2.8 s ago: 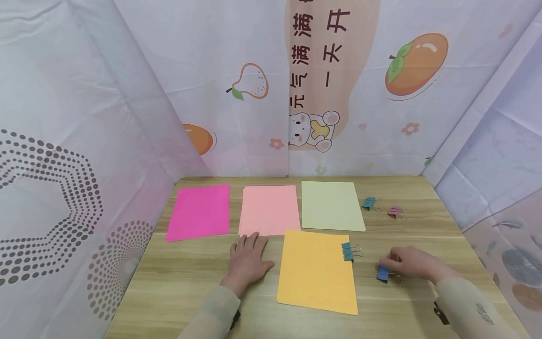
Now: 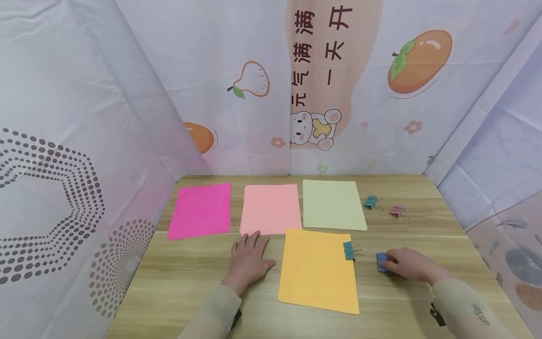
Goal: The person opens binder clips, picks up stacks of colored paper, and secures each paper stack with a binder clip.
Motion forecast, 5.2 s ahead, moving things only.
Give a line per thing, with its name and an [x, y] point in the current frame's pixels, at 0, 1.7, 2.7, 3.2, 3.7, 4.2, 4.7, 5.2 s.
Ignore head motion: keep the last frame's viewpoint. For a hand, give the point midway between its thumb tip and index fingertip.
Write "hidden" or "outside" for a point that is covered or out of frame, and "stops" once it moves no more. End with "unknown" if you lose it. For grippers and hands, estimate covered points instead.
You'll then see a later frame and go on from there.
right hand: [387, 269] [395, 264] [395, 262] [394, 263] [395, 266] [394, 267] stops

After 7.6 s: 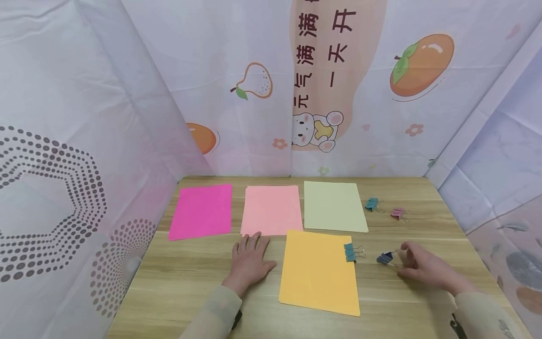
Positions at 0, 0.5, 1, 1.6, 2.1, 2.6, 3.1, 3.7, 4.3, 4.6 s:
right hand: [401, 265] [394, 261] [391, 262] [388, 263] [387, 263] [387, 264] [388, 267] [388, 271] stops

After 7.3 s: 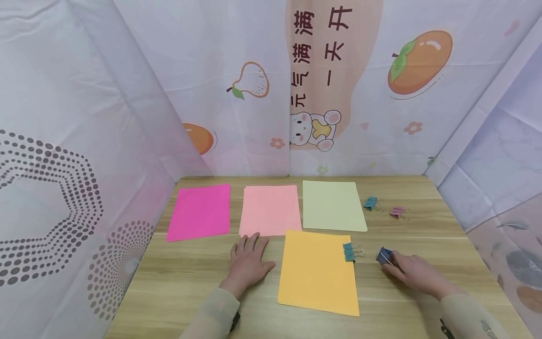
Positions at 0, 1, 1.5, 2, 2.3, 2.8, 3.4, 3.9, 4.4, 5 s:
left hand: [268, 253] [270, 248] [290, 232] [310, 220] [319, 216] [318, 221] [319, 218] [318, 215] [317, 213] [318, 222]
right hand: [389, 270] [390, 267] [393, 261] [391, 259] [389, 259] [389, 259] [387, 259] [387, 260] stops

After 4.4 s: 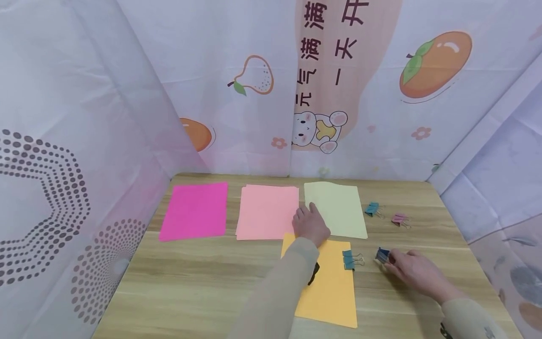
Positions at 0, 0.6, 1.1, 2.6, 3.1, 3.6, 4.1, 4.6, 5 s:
large blue binder clip: [383, 255] [385, 258] [384, 259] [384, 254] [385, 252] [383, 248] [383, 245] [381, 244] [380, 240]
pale green paper stack: [335, 209] [341, 209] [337, 207] [328, 201] [325, 196] [330, 204] [337, 216] [343, 225] [344, 228]
left hand: [317, 216] [318, 227] [313, 224] [297, 212] [290, 210] [292, 215] [295, 225] [299, 228] [299, 230]
right hand: [390, 271] [392, 273] [390, 273] [390, 269] [390, 265] [389, 262] [388, 260] [388, 258] [388, 254]

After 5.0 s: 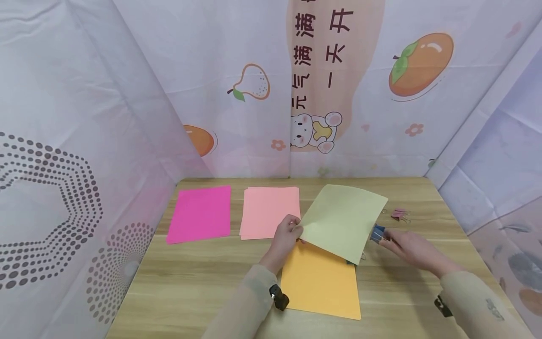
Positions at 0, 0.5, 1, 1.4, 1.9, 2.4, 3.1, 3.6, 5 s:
large blue binder clip: [378, 234] [380, 231] [380, 230] [377, 229] [376, 229] [376, 229] [375, 225] [366, 220] [355, 207]
pale green paper stack: [342, 222] [344, 224] [346, 228] [346, 226] [346, 225] [344, 222] [342, 222] [337, 216] [332, 213]
right hand: [385, 247] [387, 245] [387, 243] [383, 242] [382, 243] [381, 242] [379, 228] [383, 225] [381, 239]

